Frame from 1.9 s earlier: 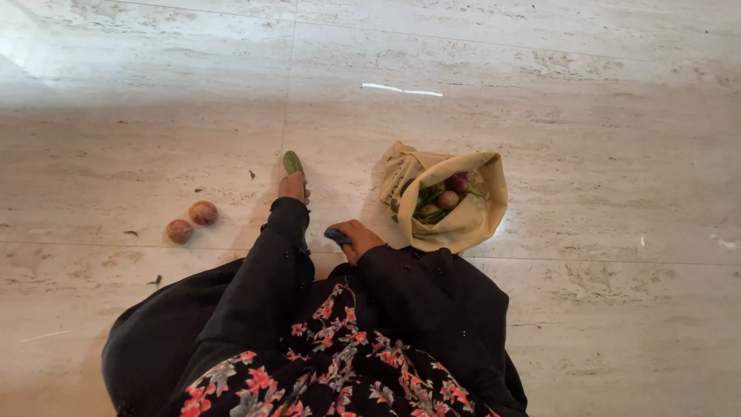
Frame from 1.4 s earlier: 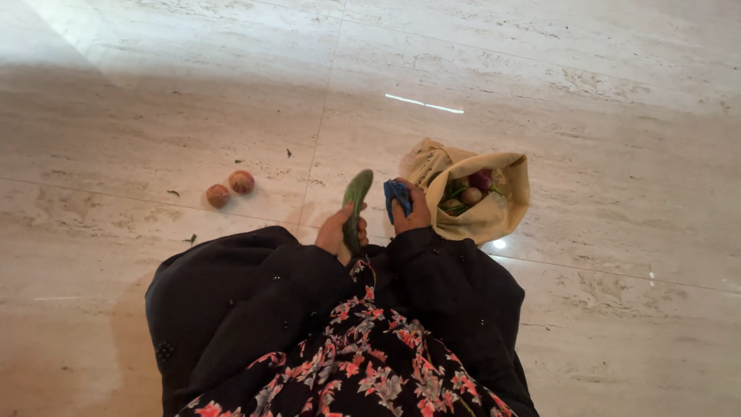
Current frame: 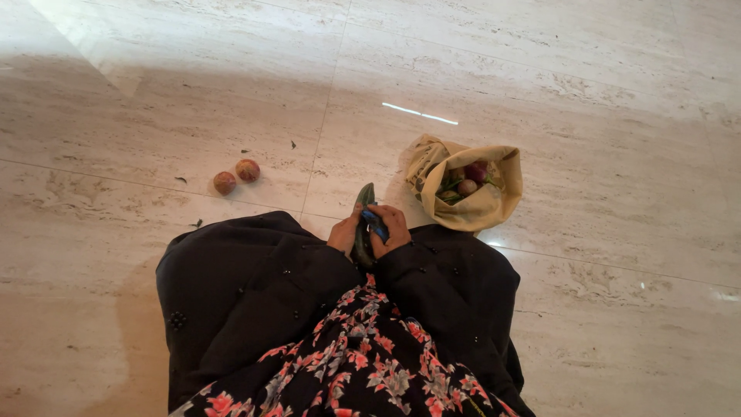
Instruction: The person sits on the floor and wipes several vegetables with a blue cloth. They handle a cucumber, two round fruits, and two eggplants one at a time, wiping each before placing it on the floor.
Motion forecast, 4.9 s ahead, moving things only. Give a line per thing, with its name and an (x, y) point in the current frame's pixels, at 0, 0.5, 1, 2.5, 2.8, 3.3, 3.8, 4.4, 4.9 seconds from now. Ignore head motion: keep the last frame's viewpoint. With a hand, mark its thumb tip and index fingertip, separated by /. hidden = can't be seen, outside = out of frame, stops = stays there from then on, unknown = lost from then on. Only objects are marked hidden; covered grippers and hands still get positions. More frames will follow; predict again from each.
curved green cucumber: (362, 222) (367, 230) (353, 214) (356, 214) (366, 222) (354, 217) (372, 227) (364, 215) (375, 233)
blue cloth: (375, 224) (388, 219) (376, 224) (375, 227) (389, 216) (375, 226) (391, 218) (386, 219) (393, 216)
left hand: (355, 207)/(368, 220) (370, 214)/(374, 221) (351, 199)/(359, 214) (350, 195)/(354, 198) (368, 205)/(373, 210) (347, 193)/(354, 195) (378, 212)/(383, 214) (352, 195)/(358, 198) (377, 211)/(384, 217)
right hand: (376, 232)/(372, 208) (384, 226)/(386, 203) (377, 232)/(371, 209) (382, 233)/(371, 213) (394, 228)/(388, 200) (382, 234)/(371, 209) (390, 227)/(387, 200) (388, 228)/(383, 204) (393, 224)/(390, 200)

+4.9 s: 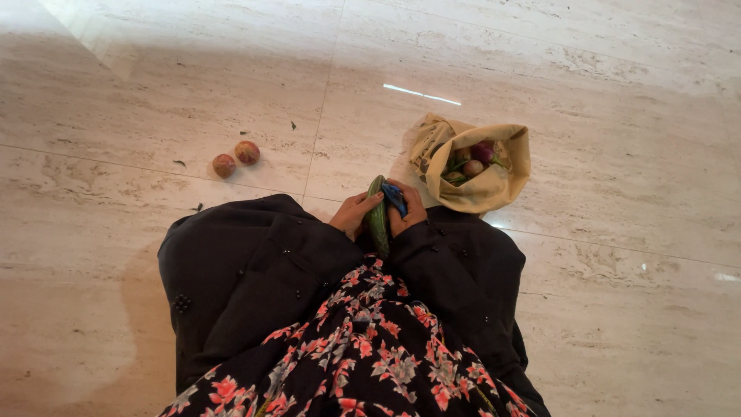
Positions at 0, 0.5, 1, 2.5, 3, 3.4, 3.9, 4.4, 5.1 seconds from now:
curved green cucumber: (376, 215) (364, 206) (381, 216) (364, 213) (352, 198) (355, 197) (358, 194) (357, 189) (359, 204)
blue cloth: (395, 198) (382, 207) (397, 196) (379, 207) (371, 215) (372, 216) (385, 204) stops
left hand: (378, 194)/(386, 200) (358, 181)/(364, 188) (383, 200)/(388, 195) (360, 185)/(362, 184) (343, 176)/(343, 177) (359, 185)/(357, 186) (359, 185)/(358, 183) (355, 185)/(347, 175) (358, 184)/(361, 182)
right hand: (395, 207)/(391, 182) (386, 216)/(377, 192) (398, 207)/(395, 180) (383, 220)/(375, 195) (363, 225)/(365, 206) (368, 224)/(369, 212) (378, 209)/(384, 198) (375, 214)/(378, 200) (384, 213)/(381, 196)

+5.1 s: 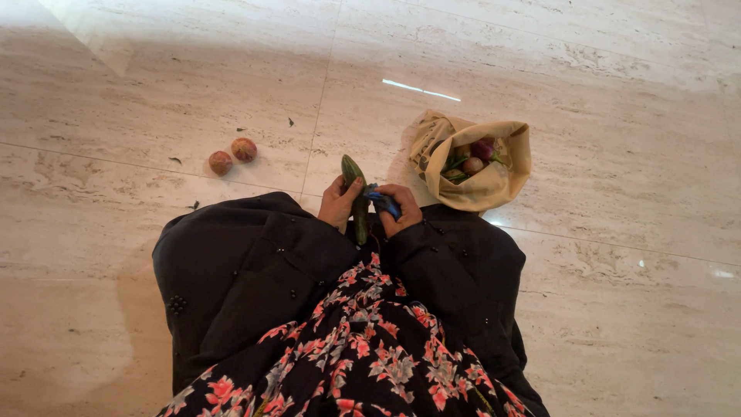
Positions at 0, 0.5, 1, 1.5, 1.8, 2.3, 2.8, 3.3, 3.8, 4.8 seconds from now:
curved green cucumber: (359, 199) (365, 206) (370, 208) (364, 205) (372, 209) (372, 209) (371, 208) (368, 208) (364, 204) (362, 204)
left hand: (358, 180)/(361, 178) (368, 186)/(371, 179) (371, 190)/(379, 191) (364, 183)/(371, 190) (378, 195)/(382, 192) (379, 196)/(382, 194) (378, 195)/(379, 194) (373, 192)/(375, 191) (366, 186)/(368, 187) (360, 182)/(355, 179)

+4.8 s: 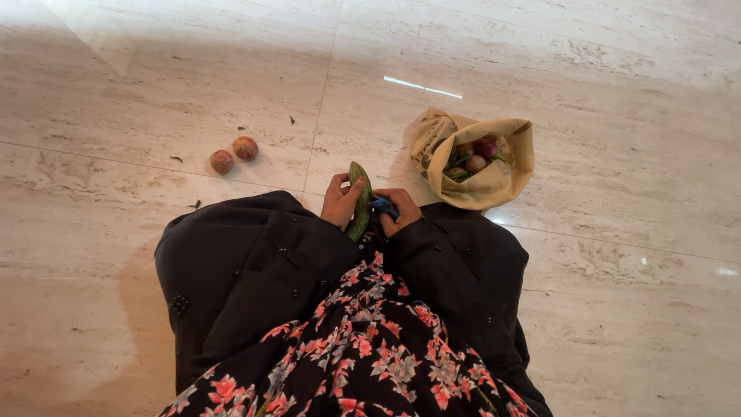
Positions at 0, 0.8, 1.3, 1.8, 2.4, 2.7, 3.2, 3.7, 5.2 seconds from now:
curved green cucumber: (362, 202) (367, 200) (371, 202) (368, 207) (352, 195) (339, 167) (298, 114) (282, 98) (289, 103)
blue cloth: (383, 206) (391, 203) (392, 200) (391, 199) (376, 207) (374, 207) (371, 204) (371, 204) (412, 221)
left hand: (360, 180)/(355, 177) (375, 192)/(364, 173) (374, 191)/(368, 177) (371, 185)/(379, 194) (359, 185)/(334, 171) (354, 169)/(314, 152) (311, 124)/(278, 105) (292, 105)/(260, 86) (366, 227)/(360, 209)
right hand: (383, 212)/(378, 192) (386, 206)/(384, 187) (390, 207)/(387, 183) (390, 205)/(386, 181) (380, 215)/(371, 194) (378, 214)/(367, 195) (375, 213)/(361, 192) (373, 212)/(362, 192) (425, 226)/(405, 210)

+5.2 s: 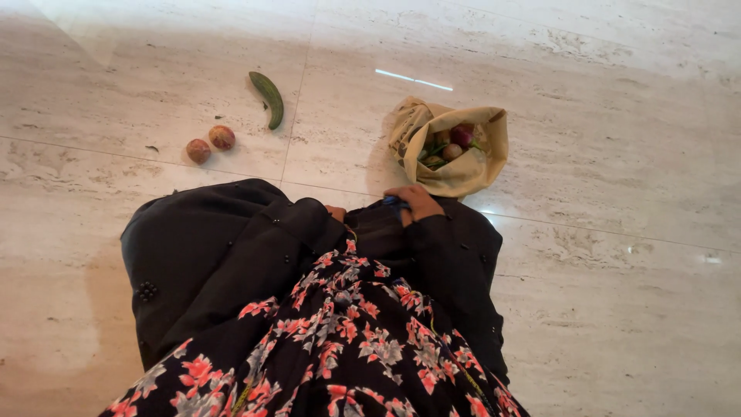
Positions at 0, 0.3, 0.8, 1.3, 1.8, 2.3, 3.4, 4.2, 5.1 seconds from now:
blue cloth: (395, 204) (488, 189) hidden hidden hidden (361, 187) (377, 175) (371, 180) (370, 181)
small pale pinkish round fruit: (452, 152) (452, 152) hidden hidden hidden (353, 185) (357, 172) (357, 179) (355, 179)
left hand: (353, 215)/(347, 198) (365, 217)/(360, 200) (362, 222)/(360, 208) (360, 220)/(358, 208) (361, 204)/(357, 193) (358, 172)/(363, 170) (364, 179)/(362, 161) (364, 183)/(359, 171) (358, 172)/(357, 164)
right hand: (407, 209)/(388, 193) (499, 197)/(482, 178) (449, 134)/(454, 127) (442, 153)/(461, 132) (446, 136)/(469, 123) (344, 191)/(353, 169) (377, 181)/(371, 162) (374, 190)/(363, 165) (374, 190)/(363, 164)

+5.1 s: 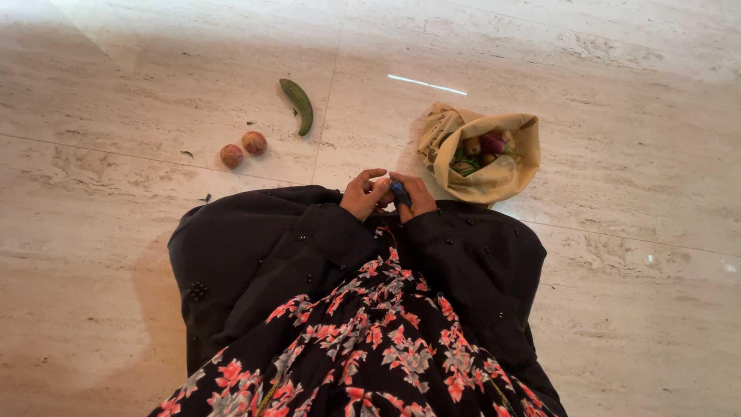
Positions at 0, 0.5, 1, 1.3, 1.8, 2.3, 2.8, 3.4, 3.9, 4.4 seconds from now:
left hand: (386, 182)/(385, 173) (386, 181)/(383, 181) (395, 197)/(386, 173) (393, 195)/(381, 177) (390, 194)/(382, 179) (395, 193)/(386, 179) (391, 189)/(383, 175) (397, 199)/(394, 182) stops
right hand: (404, 202)/(393, 175) (406, 202)/(394, 176) (403, 200)/(396, 174) (404, 199)/(394, 175) (405, 202)/(395, 176) (407, 192)/(413, 178) (404, 197)/(405, 180) (409, 198)/(403, 180) stops

